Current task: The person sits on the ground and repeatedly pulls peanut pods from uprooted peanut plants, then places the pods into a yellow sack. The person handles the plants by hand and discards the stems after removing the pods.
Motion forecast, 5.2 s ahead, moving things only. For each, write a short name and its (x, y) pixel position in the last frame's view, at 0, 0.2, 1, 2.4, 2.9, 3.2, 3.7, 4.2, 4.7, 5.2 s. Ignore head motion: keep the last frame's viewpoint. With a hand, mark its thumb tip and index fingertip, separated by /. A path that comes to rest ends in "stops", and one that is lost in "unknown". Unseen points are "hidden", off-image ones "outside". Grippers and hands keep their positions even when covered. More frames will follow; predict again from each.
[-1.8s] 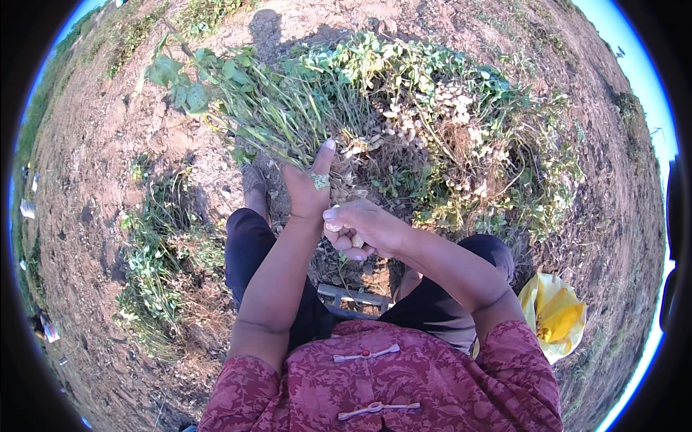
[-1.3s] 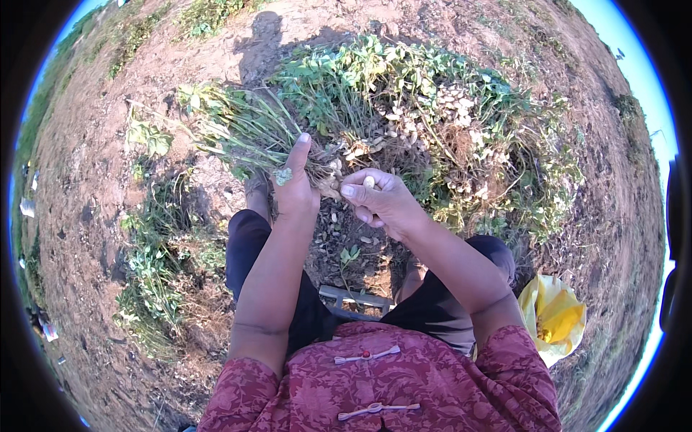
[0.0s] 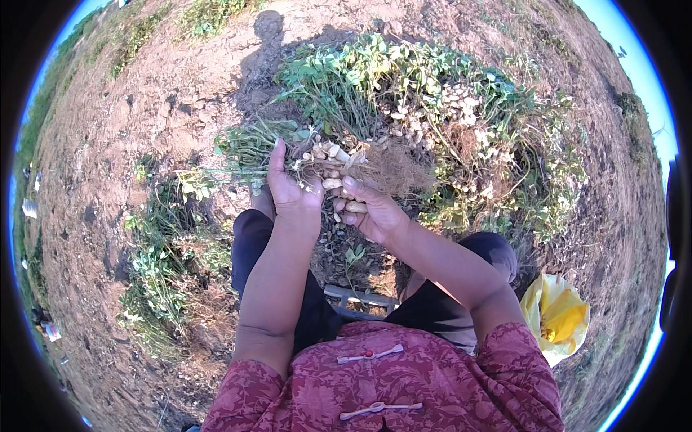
large leafy peanut plant with fibrous roots: (283, 160) (284, 159) (288, 153) (281, 154) (295, 140) (318, 137) (337, 126) (317, 117) (321, 115) (341, 116)
left hand: (279, 139)/(302, 130) (285, 141)/(308, 135) (308, 143)/(328, 139) (286, 137)/(296, 134) (295, 138)/(310, 148) (308, 147)/(337, 142) (334, 148)/(337, 137) (347, 150)/(339, 137) (354, 155)/(329, 138) (369, 164)/(332, 135)
right hand: (347, 177)/(337, 182) (344, 175)/(332, 181) (350, 177)/(349, 187) (501, 205)/(511, 196) (559, 284)/(569, 277) (424, 187)/(422, 162) (357, 195)/(359, 156) (346, 195)/(365, 154) (364, 198)/(360, 168) (361, 207)/(356, 183)

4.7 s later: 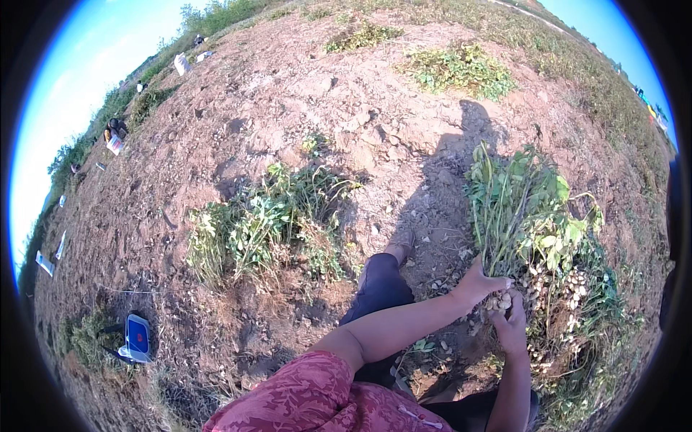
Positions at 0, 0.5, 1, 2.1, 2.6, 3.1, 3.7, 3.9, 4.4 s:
large leafy peanut plant with fibrous roots: (506, 240) (516, 250) (530, 266) (540, 301) (541, 300) (524, 278) (508, 257) (512, 261) (510, 262)
handful of peanut pods: hidden hidden hidden hidden hidden (500, 334) (507, 314) (506, 318) (515, 308)
left hand: (507, 281)/(495, 256) (511, 293)/(497, 256) (511, 311)/(515, 271) (508, 331)/(524, 314) (509, 337)/(520, 324) (507, 309)/(507, 313) (501, 287)/(505, 293) (505, 296)/(507, 300) (503, 293)/(506, 299)
right hand: (492, 313)/(502, 292) (485, 317)/(493, 300) (480, 334)/(486, 324) (482, 358)/(485, 341) (478, 362)/(484, 345) (488, 348)/(489, 338) (525, 304)/(511, 302) (519, 298)/(505, 300) (504, 304)/(505, 293)

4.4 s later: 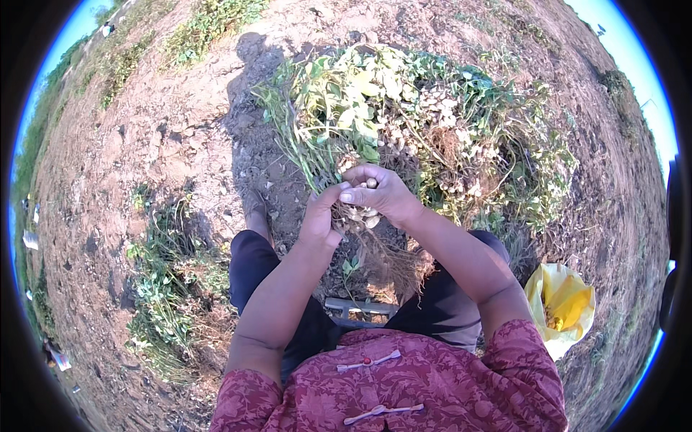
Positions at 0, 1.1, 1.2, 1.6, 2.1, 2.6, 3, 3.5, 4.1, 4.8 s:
large leafy peanut plant with fibrous roots: (321, 151) (309, 149) (311, 148) (340, 148) (373, 159) (275, 141) (274, 149) (289, 149) (289, 151) (279, 155)
handful of peanut pods: (368, 186) (354, 199) (355, 197) (365, 205) hidden hidden hidden hidden hidden hidden
left hand: (342, 183)/(354, 183) (321, 176)/(327, 189) (322, 177)/(327, 189) (337, 193)/(345, 185) (346, 220)/(360, 212) (280, 170)/(284, 177) (295, 167)/(293, 172) (304, 167)/(310, 178) (310, 168)/(310, 173) (308, 171)/(303, 167)
right hand: (347, 194)/(345, 181) (341, 223)/(340, 199) (341, 224)/(339, 199) (353, 233)/(355, 217) (374, 260)/(373, 243) (564, 272)/(568, 265) (518, 210)/(518, 204) (328, 206)/(324, 197) (356, 192)/(353, 188) (329, 222)/(339, 206)

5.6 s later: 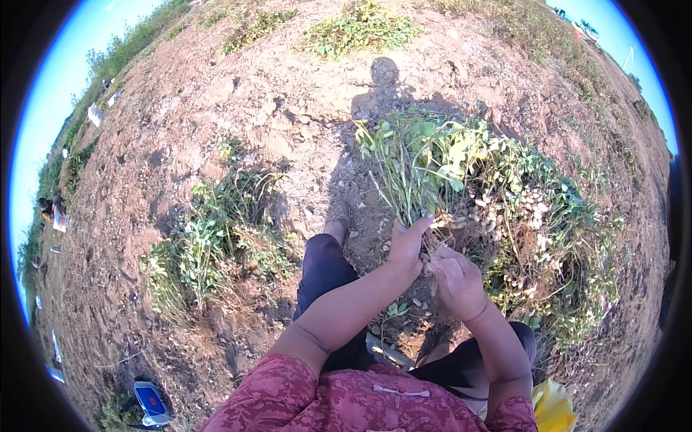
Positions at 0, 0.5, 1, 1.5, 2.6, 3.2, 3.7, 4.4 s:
large leafy peanut plant with fibrous roots: (411, 189) (385, 180) (405, 188) (408, 189) (423, 193) (229, 165) (196, 256) (196, 256)
left hand: (430, 215)/(426, 212) (412, 207)/(405, 204) (430, 217)/(420, 214) (432, 215)/(427, 214) (434, 207)/(434, 223) (241, 180)/(242, 179) (211, 212)/(217, 213) (372, 163)/(391, 163)
right hand: (434, 266)/(439, 261) (446, 247)/(443, 245) (422, 259)/(436, 256) (424, 266)/(432, 270) (442, 272)/(448, 263) (580, 373)/(589, 368) (555, 296)/(567, 279) (471, 230)/(474, 224)

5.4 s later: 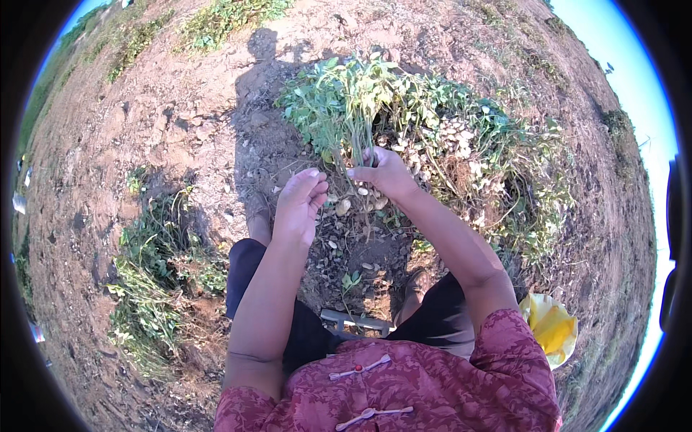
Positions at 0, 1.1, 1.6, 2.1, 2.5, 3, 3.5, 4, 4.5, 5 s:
small peanut plant with thin taproot: (360, 138) (405, 189) (426, 161) (417, 153) (418, 138) (395, 132) (402, 135) (404, 139) (414, 140) (404, 141)
left hand: (311, 173)/(315, 171) (413, 217)/(400, 202) (442, 190)/(425, 184) (426, 163)/(428, 172) (425, 155)/(432, 175) (410, 140)/(407, 154) (409, 138)/(408, 157) (416, 149)/(416, 164) (420, 147)/(420, 161) (418, 151)/(415, 163)
right hand: (350, 174)/(360, 167) (420, 280)/(426, 232) (449, 245)/(446, 220) (437, 181)/(434, 188) (443, 161)/(438, 169) (449, 171)/(445, 177) (450, 163)/(448, 171) (423, 182)/(428, 196) (434, 178)/(439, 201) (423, 184)/(424, 191)

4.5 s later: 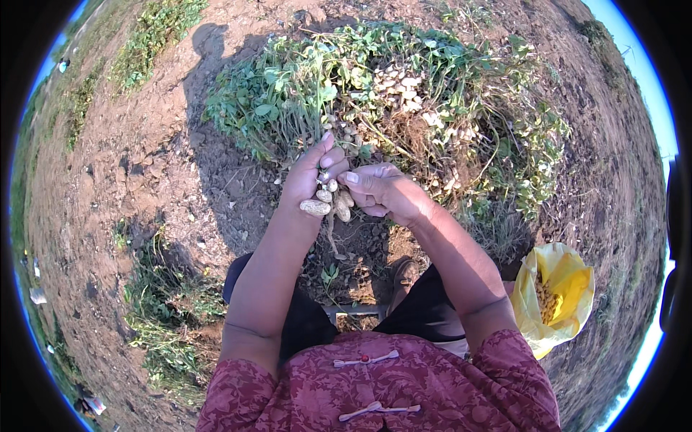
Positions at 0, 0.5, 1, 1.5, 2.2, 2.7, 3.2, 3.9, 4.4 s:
small peanut plant with thin taproot: (308, 130) (300, 135) (308, 134) (291, 134) (281, 132) (289, 130) (317, 126) (421, 184) (306, 125)
handful of peanut pods: hidden hidden (381, 193) (355, 194) (378, 190) (354, 186) (362, 196) hidden hidden
left hand: (326, 132)/(329, 151) (326, 137)/(328, 153) (324, 138)/(325, 157) (318, 138)/(324, 150) (292, 128)/(308, 140) (306, 131)/(321, 140) (336, 140)/(343, 152) (399, 221)/(391, 225) (305, 150)/(320, 157)
right hand: (349, 171)/(365, 197) (339, 182)/(348, 186) (377, 163)/(371, 172) (329, 215)/(343, 190) (368, 161)/(367, 170) (349, 185)/(337, 175) (344, 214)/(351, 205) (399, 257)/(410, 251) (555, 284)/(563, 275)

